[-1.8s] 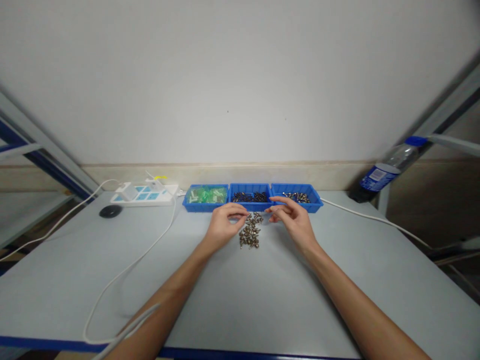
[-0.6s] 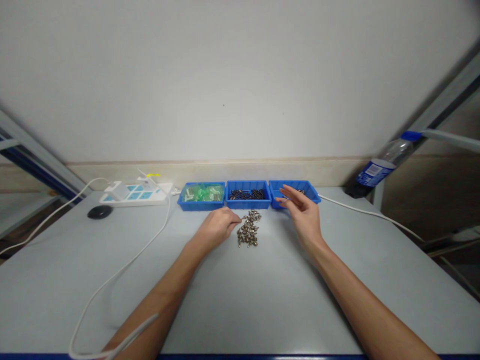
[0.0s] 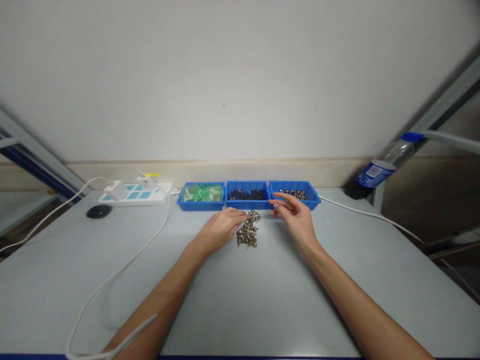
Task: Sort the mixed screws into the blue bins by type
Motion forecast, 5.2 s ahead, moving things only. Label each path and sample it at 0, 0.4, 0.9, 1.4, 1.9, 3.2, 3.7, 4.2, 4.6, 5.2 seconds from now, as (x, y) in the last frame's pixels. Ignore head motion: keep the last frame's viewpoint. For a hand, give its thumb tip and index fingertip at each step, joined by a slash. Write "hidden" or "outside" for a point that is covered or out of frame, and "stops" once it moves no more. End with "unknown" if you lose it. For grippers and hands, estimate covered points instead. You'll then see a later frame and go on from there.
silver screw: hidden (244, 217) (247, 215) (254, 220) hidden hidden hidden hidden hidden hidden
left hand: (243, 223)/(251, 221) (242, 220)/(242, 222) (247, 217)/(247, 209) (254, 220)/(247, 213) (239, 225)/(248, 226) (253, 218)/(247, 216) (255, 218)/(247, 215) (242, 226)/(251, 227) (241, 230)/(252, 232) (241, 220)/(246, 224)
right hand: (275, 204)/(274, 195) (273, 205)/(271, 198) (265, 216)/(260, 208) (258, 222)/(255, 218) (284, 195)/(286, 186) (256, 220)/(254, 215) (258, 219)/(255, 213) (280, 198)/(282, 190) (279, 198)/(280, 191) (274, 203)/(272, 198)

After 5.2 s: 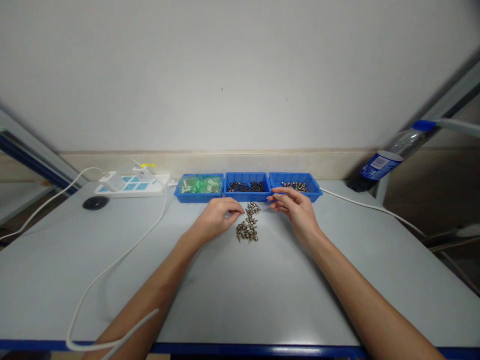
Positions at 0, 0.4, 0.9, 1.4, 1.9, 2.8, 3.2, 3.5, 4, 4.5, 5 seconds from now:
silver screw: (244, 213) (249, 207) (253, 209) hidden hidden hidden hidden hidden hidden hidden hidden
silver screw: hidden hidden hidden hidden (246, 215) (252, 210) (253, 212) (253, 213) (283, 186) hidden hidden
left hand: (240, 213)/(246, 216) (251, 209)/(244, 204) (251, 209)/(249, 203) (241, 218)/(250, 221) (241, 215)/(249, 215) (250, 213)/(240, 193) (251, 213)/(240, 193) (253, 212)/(243, 195) (242, 220)/(257, 219) (243, 215)/(250, 212) (254, 211)/(248, 199)
right hand: (274, 195)/(272, 190) (261, 208)/(259, 202) (258, 211)/(256, 207) (282, 190)/(282, 183) (281, 191)/(280, 186) (256, 214)/(254, 210) (257, 216)/(258, 209) (256, 216)/(257, 211) (286, 187)/(289, 184) (280, 189)/(281, 187) (257, 214)/(254, 208)

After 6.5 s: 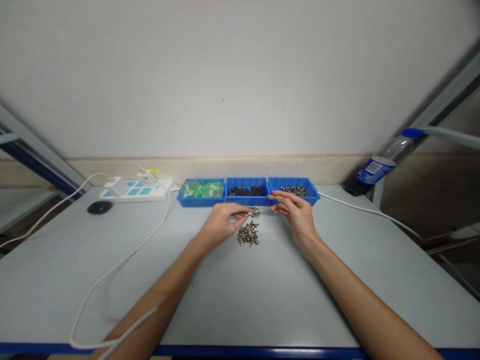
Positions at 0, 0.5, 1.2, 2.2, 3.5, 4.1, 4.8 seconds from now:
left hand: (247, 217)/(252, 213) (255, 216)/(246, 206) (244, 222)/(252, 222) (251, 211)/(247, 198) (247, 215)/(252, 214) (255, 213)/(250, 199) (245, 224)/(252, 228)
right hand: (276, 196)/(272, 193) (256, 219)/(254, 213) (281, 193)/(283, 187) (256, 214)/(253, 209) (276, 197)/(272, 193) (256, 217)/(254, 212) (280, 197)/(278, 190)

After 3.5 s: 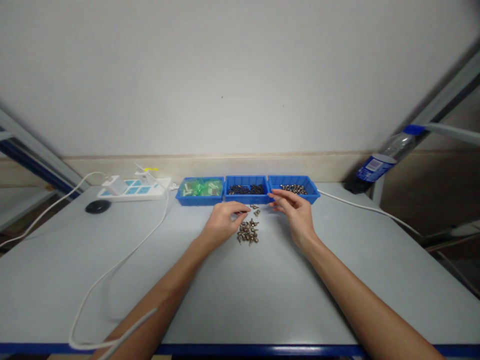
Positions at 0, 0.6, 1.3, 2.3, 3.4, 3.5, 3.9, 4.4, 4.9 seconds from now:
left hand: (247, 213)/(252, 213) (255, 212)/(249, 198) (244, 223)/(252, 226) (249, 209)/(247, 204) (242, 224)/(253, 226) (242, 222)/(251, 224) (242, 217)/(251, 215) (243, 223)/(248, 221) (247, 225)/(255, 224)
right hand: (275, 195)/(272, 191) (256, 215)/(253, 210) (280, 195)/(278, 188) (260, 209)/(258, 205) (282, 192)/(280, 188) (280, 193)/(277, 189) (279, 194)/(275, 193) (275, 195)/(271, 195) (274, 196)/(271, 195)

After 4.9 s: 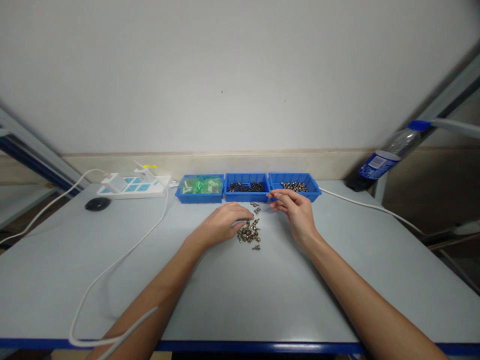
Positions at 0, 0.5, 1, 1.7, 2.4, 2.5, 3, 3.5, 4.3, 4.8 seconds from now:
silver screw: hidden (247, 221) (247, 213) (254, 210) hidden hidden hidden hidden hidden hidden
left hand: (246, 223)/(255, 221) (244, 221)/(251, 222) (243, 215)/(247, 216) (255, 211)/(249, 208) (242, 219)/(251, 220) (245, 219)/(250, 219) (248, 217)/(251, 213) (253, 210)/(250, 197) (247, 224)/(255, 222) (247, 225)/(254, 218)
right hand: (275, 193)/(271, 193) (274, 193)/(271, 193) (273, 194)/(269, 193) (257, 212)/(254, 208) (281, 191)/(282, 183) (280, 191)/(280, 185) (278, 191)/(277, 186) (256, 215)/(254, 209) (285, 190)/(284, 182) (280, 190)/(278, 184)

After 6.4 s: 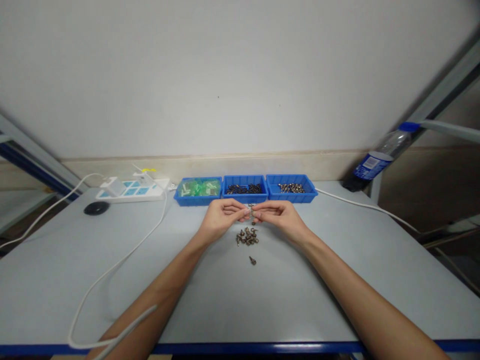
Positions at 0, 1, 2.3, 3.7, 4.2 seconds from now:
silver screw: (251, 210) (267, 204) (252, 212) stops
left hand: (252, 211)/(247, 212) (249, 218)/(258, 214) (250, 213)/(251, 212) (249, 215)/(247, 215) (249, 212)/(247, 209)
right hand: (254, 215)/(252, 209) (265, 205)/(265, 201) (255, 215)/(255, 211) stops

